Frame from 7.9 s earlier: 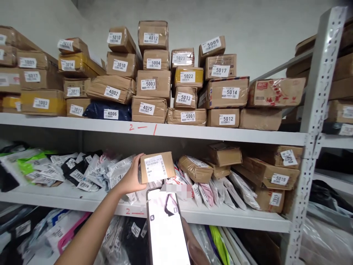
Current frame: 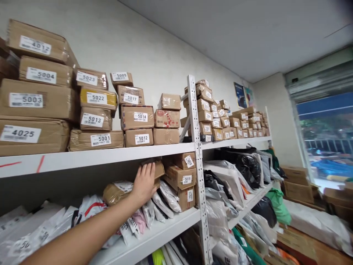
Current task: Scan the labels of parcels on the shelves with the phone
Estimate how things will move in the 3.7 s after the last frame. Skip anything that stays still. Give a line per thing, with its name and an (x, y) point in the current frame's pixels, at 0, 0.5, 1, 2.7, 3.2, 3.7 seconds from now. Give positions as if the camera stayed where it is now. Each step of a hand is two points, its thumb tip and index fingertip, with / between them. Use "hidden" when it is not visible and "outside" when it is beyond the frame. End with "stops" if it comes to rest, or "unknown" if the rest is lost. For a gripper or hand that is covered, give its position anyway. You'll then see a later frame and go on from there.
cardboard box with shipping label: (156, 170) (133, 208) outside hidden hidden outside
left hand: (153, 186)/(159, 169) (109, 219)/(121, 206) outside unknown

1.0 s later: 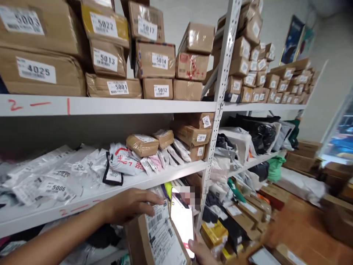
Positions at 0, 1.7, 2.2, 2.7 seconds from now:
smartphone: (183, 221) (162, 258) (162, 261) (179, 254)
cardboard box with shipping label: (157, 239) hidden hidden (159, 218)
right hand: (189, 241)/(176, 213) (176, 257)/(172, 244) (176, 260)/(173, 241) outside/(192, 242)

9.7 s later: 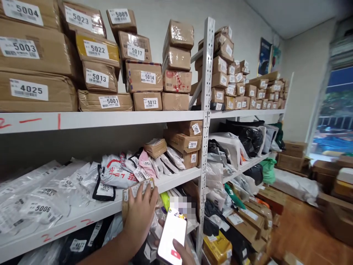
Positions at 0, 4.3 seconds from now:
flat tape-wrapped brown parcel: (138, 194) (204, 89)
left hand: (146, 203)/(157, 189) (215, 73)/(202, 99)

